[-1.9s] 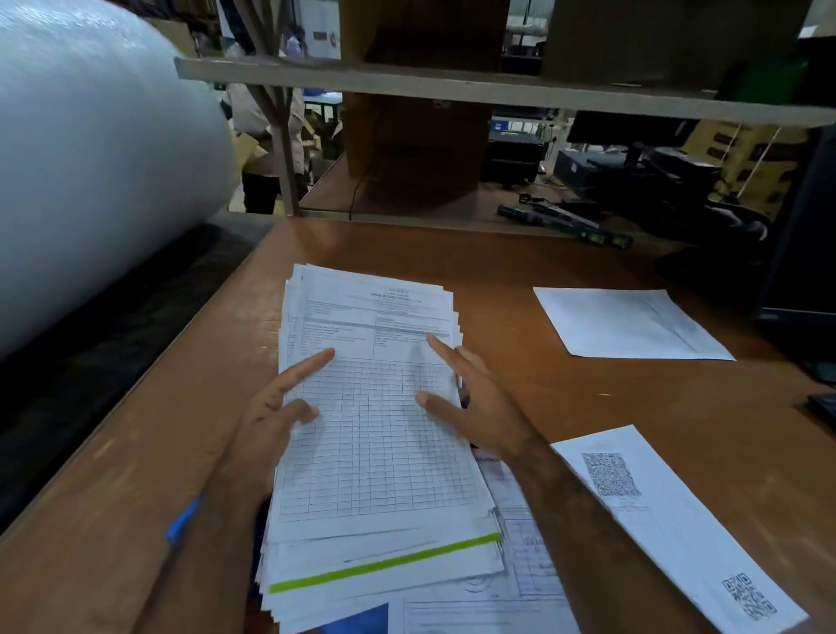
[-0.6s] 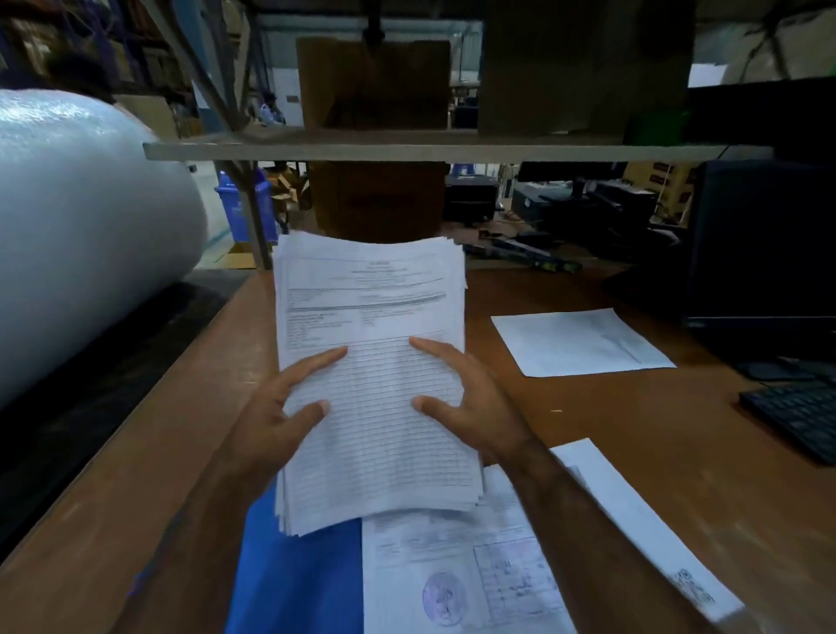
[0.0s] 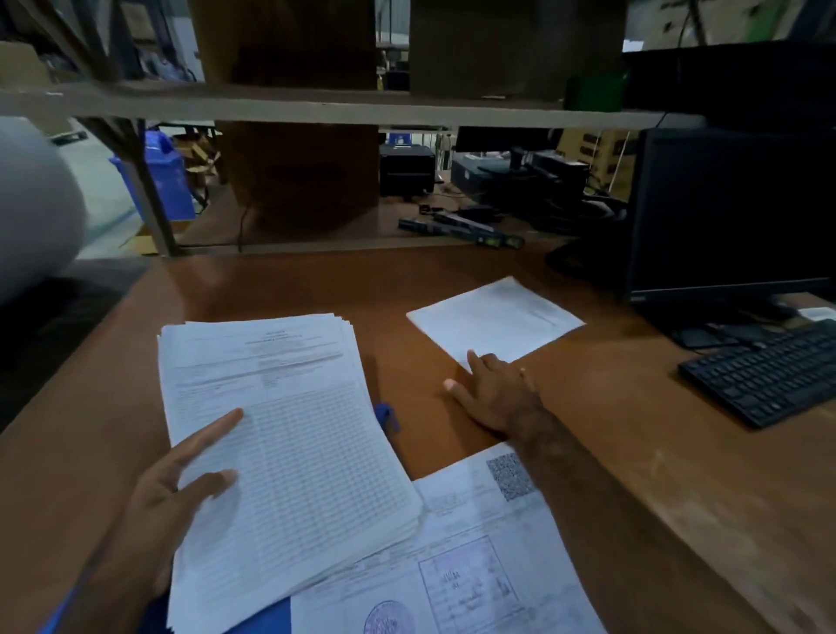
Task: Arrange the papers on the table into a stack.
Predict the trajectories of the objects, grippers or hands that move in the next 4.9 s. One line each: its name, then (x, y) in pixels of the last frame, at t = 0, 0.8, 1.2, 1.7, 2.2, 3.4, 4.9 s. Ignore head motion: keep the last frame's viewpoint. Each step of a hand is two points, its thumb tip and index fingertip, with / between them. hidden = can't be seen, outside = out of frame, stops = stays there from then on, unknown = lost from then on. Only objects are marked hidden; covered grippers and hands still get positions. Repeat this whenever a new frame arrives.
stack of printed papers: (277, 444) (268, 448) (276, 453) (221, 485) (189, 475) (181, 472) (34, 539)
sheet with printed table: (496, 322) (472, 367) (447, 330) (335, 446) (291, 435) (141, 439) outside
invoice with purple stamps: (451, 569) (451, 569) (451, 569) (451, 569) (451, 569) (376, 546) (379, 550)
left hand: (238, 471)/(243, 417) (225, 473)/(231, 420) (233, 470)/(238, 414) (224, 454)/(208, 395) (203, 457)/(190, 408) (91, 473)/(94, 424) outside
right hand: (448, 377)/(469, 353) (489, 385)/(514, 336) (490, 305)/(475, 274) (385, 456)/(393, 387) (341, 447)/(345, 360) (307, 431)/(308, 400) (352, 502)/(343, 438)

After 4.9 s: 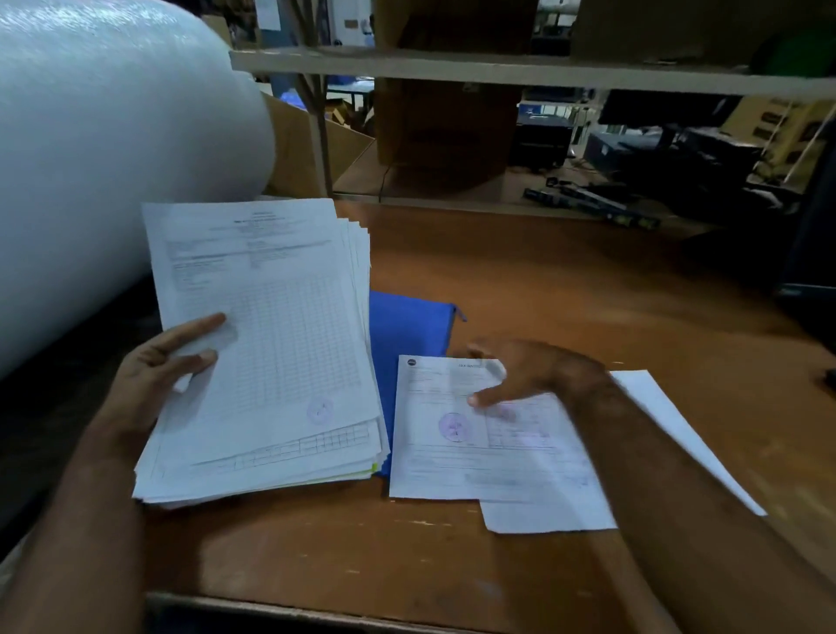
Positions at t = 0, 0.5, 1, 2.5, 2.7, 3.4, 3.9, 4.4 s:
stack of printed papers: (268, 359) (365, 349) (393, 375) (393, 383) (394, 377) (353, 288) (297, 269) (372, 280)
sheet with printed table: (261, 333) (359, 327) (391, 360) (389, 273) (386, 261) (341, 152) hidden hidden
invoice with purple stamps: (494, 429) (566, 306) (551, 266) (388, 382) (393, 373) (366, 295) (297, 278) (386, 289)
sheet with QR code and barcode: (627, 471) (627, 471) (627, 471) (627, 471) (627, 471) (627, 471) (627, 471) (594, 452)
blue zip folder: (398, 333) (398, 333) (398, 333) (398, 333) (398, 333) (398, 333) (336, 461) (305, 428)
left hand: (215, 351)/(217, 312) (328, 336)/(333, 304) (361, 360)/(370, 328) (350, 362)/(359, 318) (339, 361)/(359, 334) (314, 311)/(319, 261) (269, 299)/(260, 250) (350, 304)/(344, 262)
right hand: (466, 402)/(462, 357) (619, 295)/(633, 264) (588, 286)/(598, 244) (379, 359)/(370, 322) (413, 350)/(419, 303) (481, 313)/(478, 296) (393, 482)/(383, 409) (521, 402)/(533, 365)

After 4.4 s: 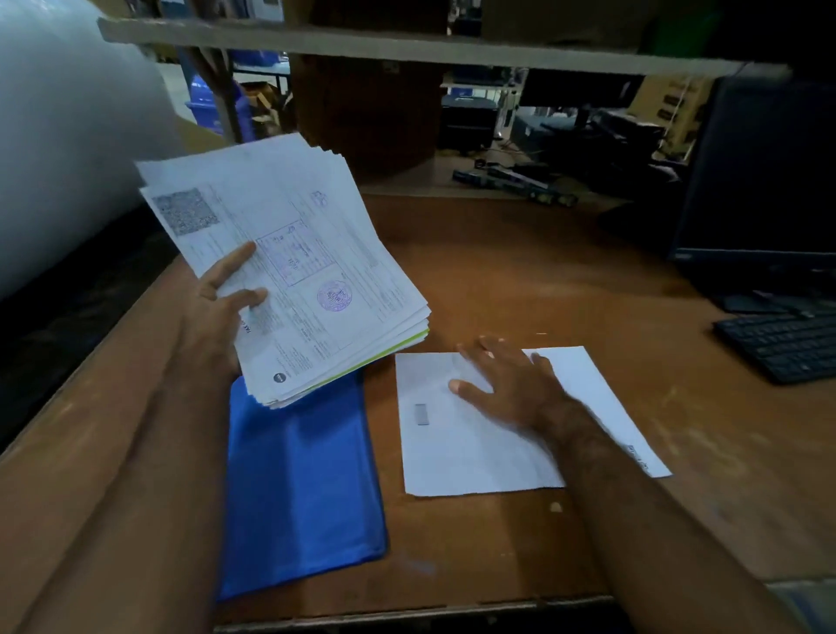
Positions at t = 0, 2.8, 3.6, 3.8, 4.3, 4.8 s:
stack of printed papers: (290, 268) (353, 342) (386, 359) (386, 349) (460, 205) (488, 253)
invoice with purple stamps: (290, 275) (330, 350) (348, 452) (339, 441) hidden hidden
sheet with QR code and barcode: (516, 418) (388, 330) (387, 327) (386, 320) (461, 186) (493, 281)
left hand: (268, 296)/(257, 251) (343, 327)/(325, 299) (348, 329)/(318, 278) (345, 338)/(310, 275) (397, 230)/(411, 200) (421, 273)/(435, 247)
right hand: (452, 379)/(464, 342) (388, 271)/(392, 281) (432, 315)/(424, 293) (428, 315)/(434, 283) (523, 242)/(513, 214) (546, 263)/(530, 249)

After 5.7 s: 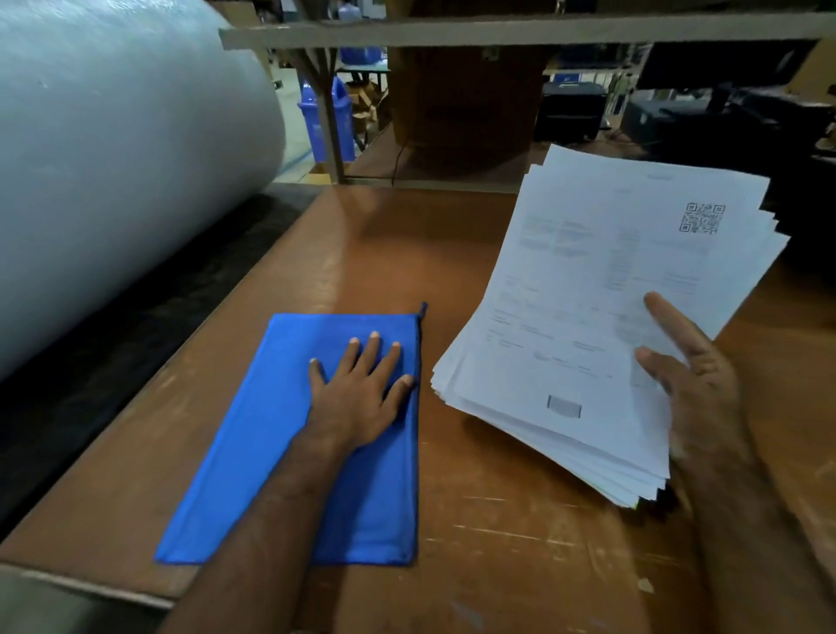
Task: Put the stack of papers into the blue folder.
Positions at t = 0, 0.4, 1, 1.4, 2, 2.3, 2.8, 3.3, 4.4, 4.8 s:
stack of printed papers: (601, 320) (569, 333) (583, 268) (565, 275) (584, 251) (569, 251) (572, 285) (575, 258) (579, 264) (581, 270)
sheet with QR code and barcode: (601, 314) (569, 325) (583, 268) (565, 275) (584, 251) (569, 251) (572, 285) (575, 258) (579, 264) (581, 270)
blue zip folder: (307, 431) (298, 400) (298, 389) stops
left hand: (408, 375)/(397, 342) (412, 338)/(400, 305) (504, 300)/(533, 261) (489, 311)/(528, 276) (502, 306)/(535, 277) (495, 324)/(530, 301) (495, 309)/(530, 289) (496, 318)/(532, 297) (492, 327)/(518, 320) (517, 325)/(529, 241)
right hand: (634, 352)/(652, 303) (608, 356)/(612, 310) (644, 311)/(652, 248) (610, 340)/(627, 265) (622, 337)/(630, 274) (614, 342)/(614, 288) (624, 333)/(611, 302) (630, 334)/(605, 308) (622, 340)/(667, 267) (623, 346)/(663, 273)

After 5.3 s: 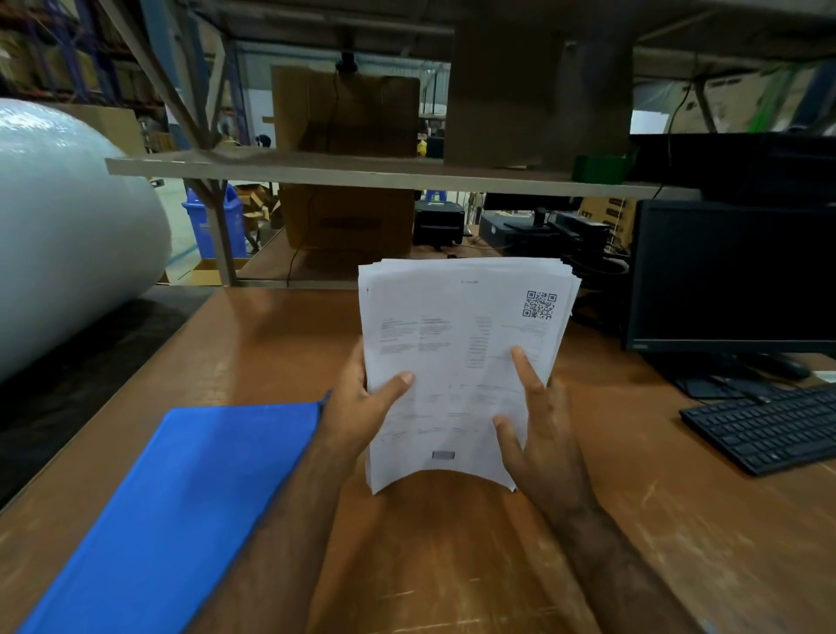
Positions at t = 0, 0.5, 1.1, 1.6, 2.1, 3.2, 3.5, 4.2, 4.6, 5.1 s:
stack of printed papers: (457, 373) (456, 377) (451, 377) (463, 383) (461, 387) (460, 383) (457, 385) (451, 362) (450, 359) (442, 396)
sheet with QR code and barcode: (457, 373) (456, 377) (451, 377) (463, 383) (461, 387) (460, 383) (457, 385) (451, 362) (450, 359) (442, 396)
left hand: (411, 372)/(390, 330) (408, 375)/(402, 341) (413, 368)/(418, 347) (426, 355)/(419, 332) (413, 373)/(417, 352) (422, 373)/(414, 350) (418, 373)/(414, 352) (415, 358)/(402, 340) (406, 377)/(395, 361) (400, 395)/(393, 382)
right hand: (497, 414)/(522, 353) (410, 290)/(420, 247) (383, 290)/(382, 223) (384, 285)/(368, 249) (378, 294)/(394, 261) (445, 294)/(467, 250) (434, 309)/(443, 236) (495, 394)/(509, 389) (489, 403)/(507, 400) (489, 403)/(497, 397)

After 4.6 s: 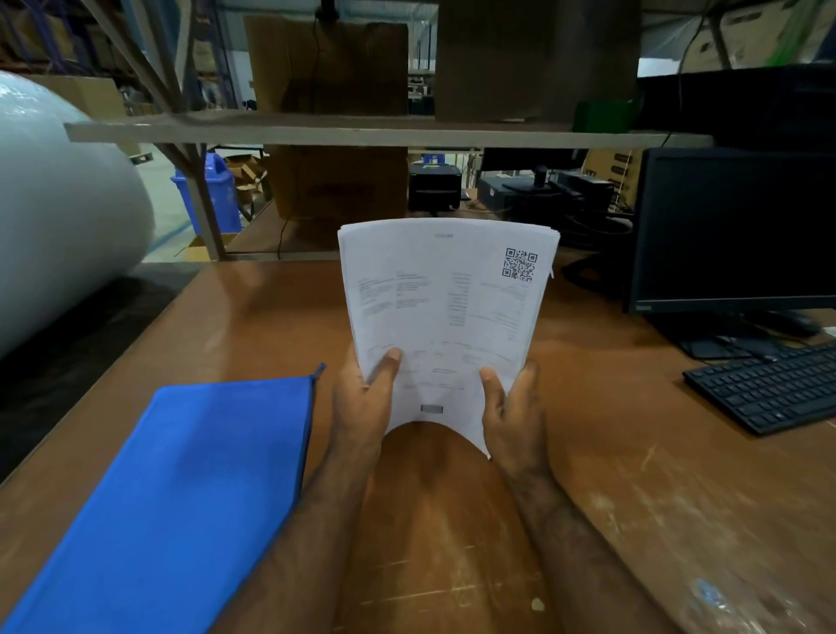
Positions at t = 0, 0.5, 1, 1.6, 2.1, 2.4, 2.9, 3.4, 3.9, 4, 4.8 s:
stack of printed papers: (440, 327) (434, 366) (422, 396) (435, 393) (433, 394) (429, 398) (427, 395) (418, 399) (455, 370) (460, 365) (498, 354)
sheet with QR code and barcode: (440, 327) (434, 366) (422, 396) (435, 393) (433, 394) (429, 398) (427, 395) (418, 399) (455, 370) (460, 365) (498, 354)
blue zip folder: (180, 497) (180, 497) (180, 497) (180, 497) (180, 497) (180, 497) (180, 497) (180, 497) (192, 500) (192, 501) (265, 469)
left hand: (395, 347)/(383, 331) (390, 366)/(383, 353) (371, 398)/(380, 365) (386, 391)/(403, 362) (377, 390)/(389, 359) (377, 396)/(387, 363) (381, 388)/(385, 347) (384, 411)/(373, 344) (321, 470)/(295, 450) (326, 479)/(296, 457) (335, 414)/(332, 429)
right hand: (482, 371)/(501, 368) (483, 372)/(492, 365) (470, 389)/(488, 362) (474, 398)/(467, 360) (479, 401)/(474, 356) (473, 404)/(462, 370) (464, 409)/(468, 356) (449, 411)/(462, 354) (472, 390)/(500, 334) (475, 386)/(505, 332) (508, 384)/(550, 327)

